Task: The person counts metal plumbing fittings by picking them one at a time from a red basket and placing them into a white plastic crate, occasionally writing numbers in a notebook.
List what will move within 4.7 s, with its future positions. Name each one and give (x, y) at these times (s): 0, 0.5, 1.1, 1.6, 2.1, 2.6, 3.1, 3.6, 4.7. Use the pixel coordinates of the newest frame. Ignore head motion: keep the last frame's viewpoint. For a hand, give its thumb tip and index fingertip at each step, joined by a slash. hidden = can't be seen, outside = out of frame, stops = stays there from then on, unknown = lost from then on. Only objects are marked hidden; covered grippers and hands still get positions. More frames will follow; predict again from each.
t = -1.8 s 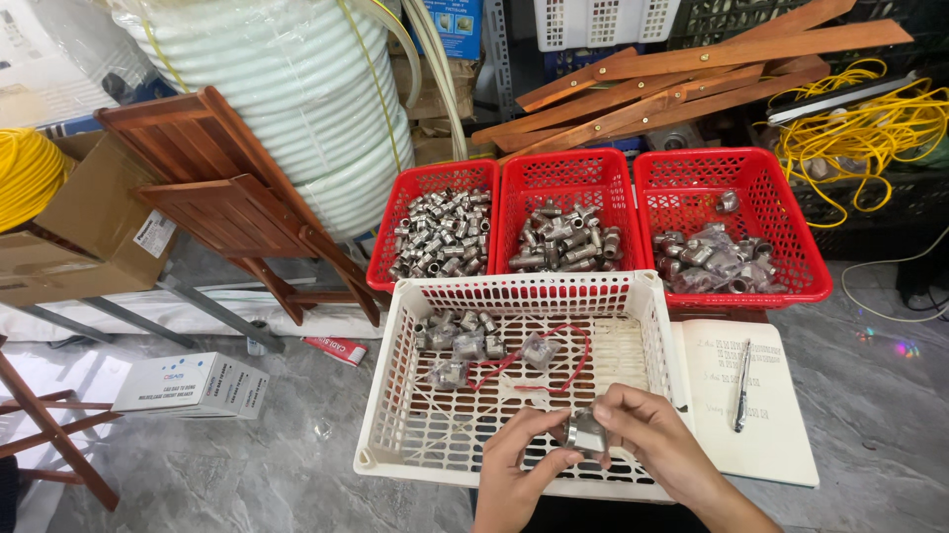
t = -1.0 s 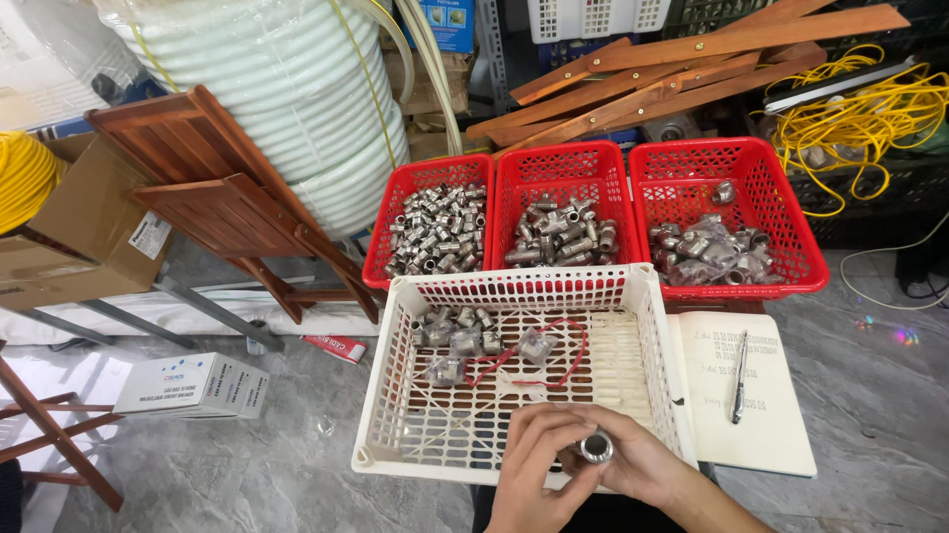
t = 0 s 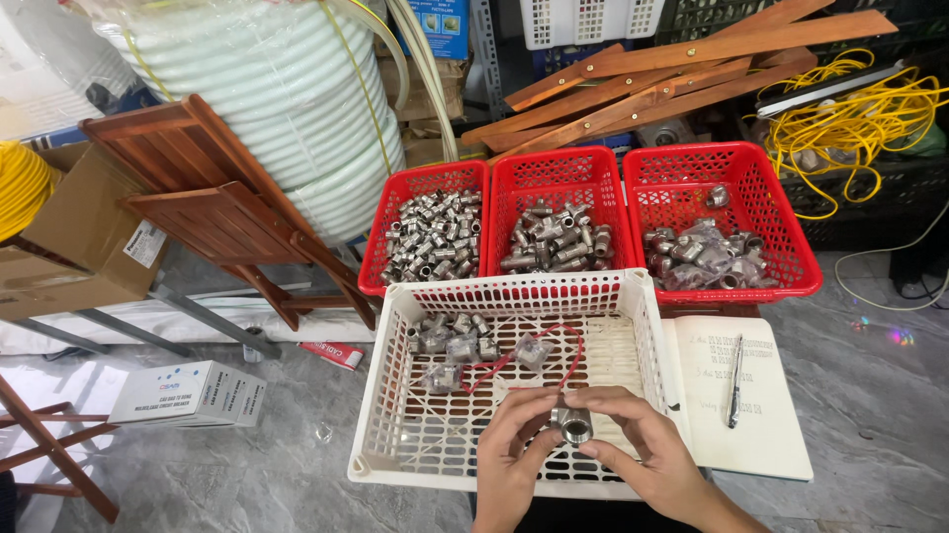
steel elbow fitting: (572, 423) (572, 431) (573, 414) (585, 418) (572, 412) (584, 384) (705, 234) hidden hidden
metal fitting in clear plastic bag: (531, 352) (531, 352) (531, 352) (531, 352) (531, 352) (531, 352) (531, 352) (526, 344) (568, 361)
left hand: (565, 433)/(563, 403) (572, 435)/(570, 407) (591, 444)/(558, 392) (594, 441)/(577, 395) (569, 423)/(563, 408) (569, 415)/(562, 395) (529, 396)/(515, 375) (540, 362)/(517, 355) (555, 365)/(551, 347)
right hand: (590, 451)/(589, 413) (575, 466)/(580, 418) (592, 416)/(575, 399) (597, 402)/(566, 399) (588, 433)/(574, 410) (607, 384)/(589, 371) (693, 239)/(719, 234) (537, 358)/(547, 361) (595, 363)/(587, 364)

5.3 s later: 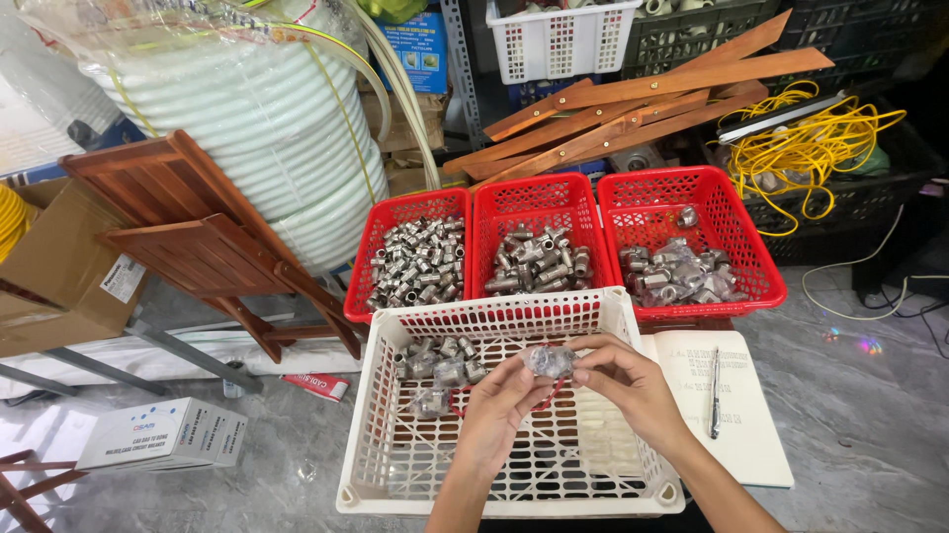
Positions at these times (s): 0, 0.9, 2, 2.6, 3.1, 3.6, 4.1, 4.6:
left hand: (533, 376)/(538, 353) (528, 377)/(526, 362) (536, 381)/(532, 360) (530, 374)/(531, 355) (536, 381)/(542, 370) (549, 391)/(559, 385) (554, 386)/(554, 358) (555, 388)/(557, 363)
right hand: (580, 379)/(576, 373) (579, 381)/(566, 361) (572, 391)/(553, 369) (582, 389)/(571, 357) (588, 384)/(569, 359) (580, 389)/(568, 351) (586, 381)/(574, 359) (592, 392)/(580, 370)

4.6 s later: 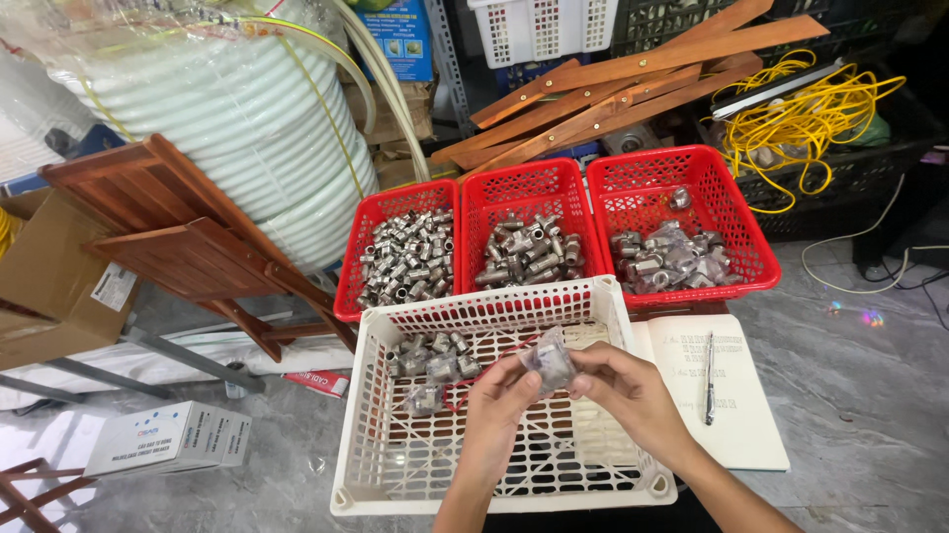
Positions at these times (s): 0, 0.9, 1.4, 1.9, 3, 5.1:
metal fitting in clear plastic bag: (550, 361) (728, 248) (729, 263) stops
pen: (709, 379) (709, 379) (754, 383) (801, 400) (795, 423) (703, 411)
left hand: (544, 380)/(546, 355) (630, 434)/(633, 415) outside/(750, 488) (731, 475)/(728, 461) (726, 470)/(726, 457) outside/(582, 527)
right hand: (581, 383)/(569, 361) (749, 257)/(752, 253) (754, 372)/(740, 359) (754, 391)/(759, 387) (761, 412)/(786, 427) (478, 367)/(481, 348)

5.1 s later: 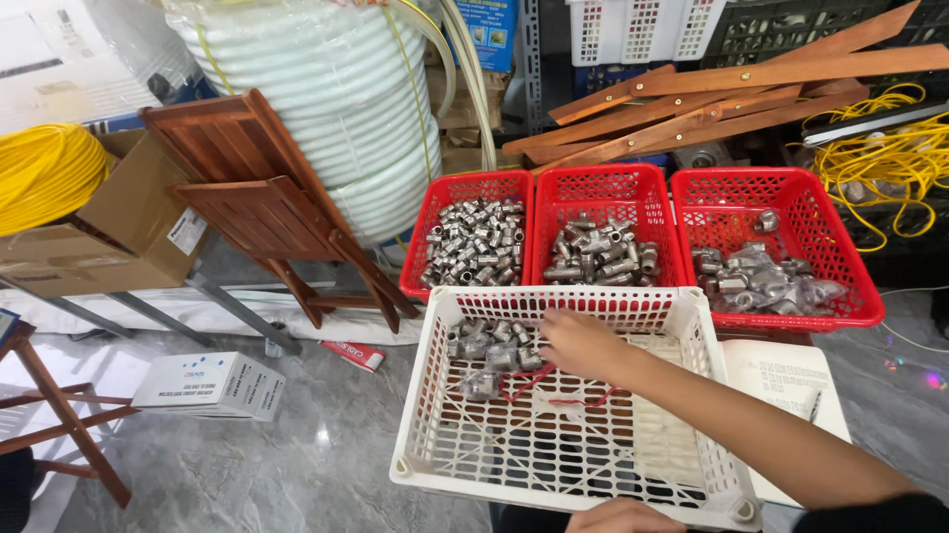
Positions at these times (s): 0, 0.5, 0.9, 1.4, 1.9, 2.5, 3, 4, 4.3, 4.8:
steel threaded fitting: (529, 358) (534, 350) (581, 368) (603, 376) (589, 374) (598, 373) (593, 368) (606, 377) (613, 383) (613, 388)
left hand: outside/(678, 531) (523, 403)/(517, 376) (583, 388)/(579, 362) (604, 395)/(601, 360) (586, 390)/(587, 357) (599, 395)/(592, 359) (606, 390)/(599, 353) (614, 400)/(600, 362) (631, 403)/(617, 369) (623, 409)/(616, 361)
right hand: (549, 358)/(551, 339) (538, 377)/(547, 353) (600, 388)/(595, 362) (619, 392)/(611, 364) (601, 392)/(589, 362) (619, 375)/(600, 352) (619, 375)/(601, 350) (624, 388)/(604, 354) (628, 385)/(616, 367) (630, 410)/(617, 374)

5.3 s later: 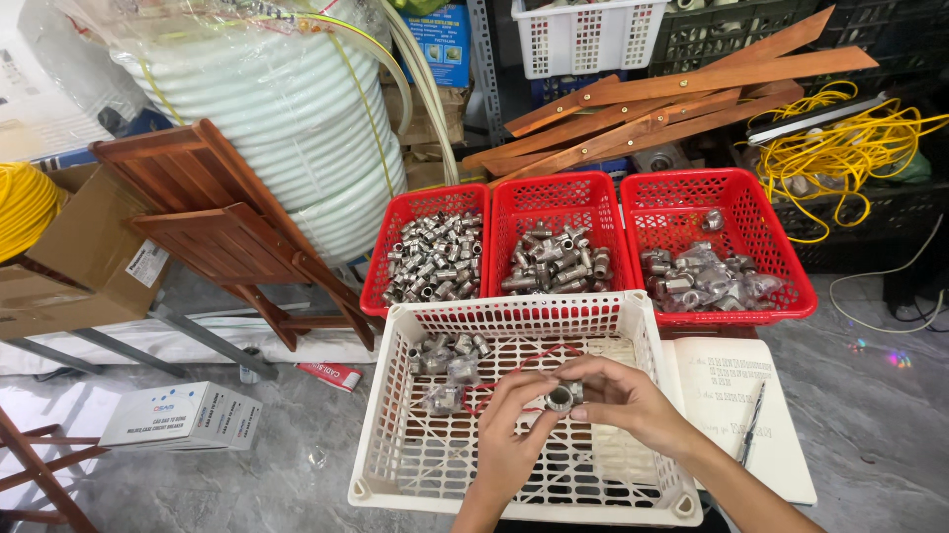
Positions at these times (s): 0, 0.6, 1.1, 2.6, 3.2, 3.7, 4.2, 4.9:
steel threaded fitting: (562, 397) (563, 391) (572, 390) (591, 265) hidden hidden hidden hidden
metal fitting in clear plastic bag: (463, 369) (463, 369) (463, 369) (463, 369) (464, 377) (508, 383) (556, 397) (563, 403)
left hand: (562, 410)/(558, 388) (558, 408)/(550, 375) (556, 397)/(572, 392) (557, 454)/(553, 434) (517, 454)/(510, 438) (512, 403)/(501, 370) (561, 418)/(551, 390) (558, 417)/(559, 382)
right hand: (577, 420)/(563, 380) (574, 414)/(564, 377) (589, 385)/(582, 394) (583, 277)/(580, 265) (476, 384)/(467, 363) (523, 406)/(502, 359) (577, 407)/(564, 374) (570, 431)/(565, 393)

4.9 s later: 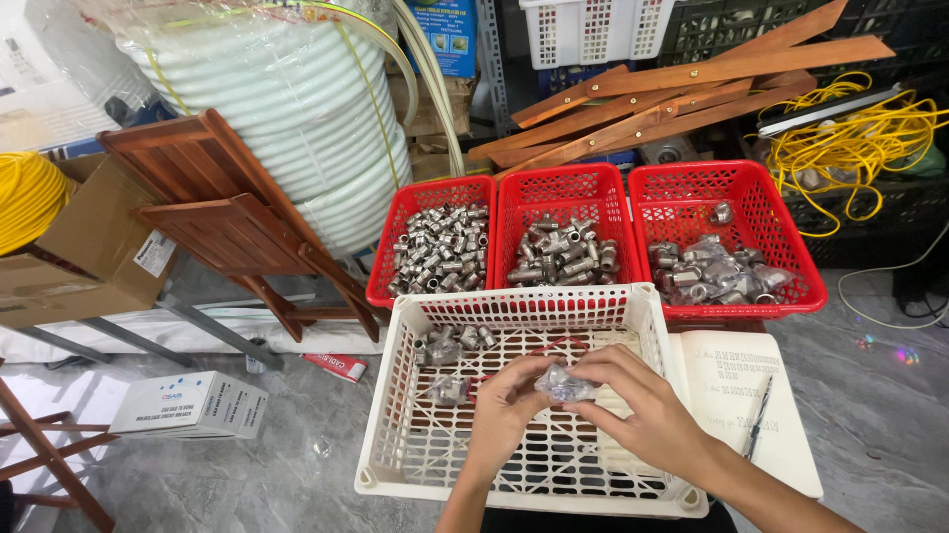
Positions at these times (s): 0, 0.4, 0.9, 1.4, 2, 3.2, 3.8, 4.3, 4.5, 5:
metal fitting in clear plastic bag: (565, 385) (568, 383) (570, 381) (568, 385) (572, 372) (577, 386) (576, 383) (590, 385) (595, 380) (749, 250)
left hand: (560, 399)/(561, 365) (565, 409)/(558, 373) (560, 408)/(555, 385) (547, 391)/(549, 394) (555, 390)/(549, 379) (554, 397)/(557, 402) (549, 387)/(551, 397) (570, 399)/(572, 417) (574, 397)/(578, 408) (596, 435)/(596, 433)
right hand: (571, 411)/(567, 375) (585, 406)/(574, 368) (595, 392)/(586, 369) (589, 392)/(580, 353) (598, 390)/(586, 373) (611, 391)/(582, 382) (603, 399)/(596, 395) (610, 375)/(609, 399) (609, 384)/(603, 391) (751, 242)/(759, 273)

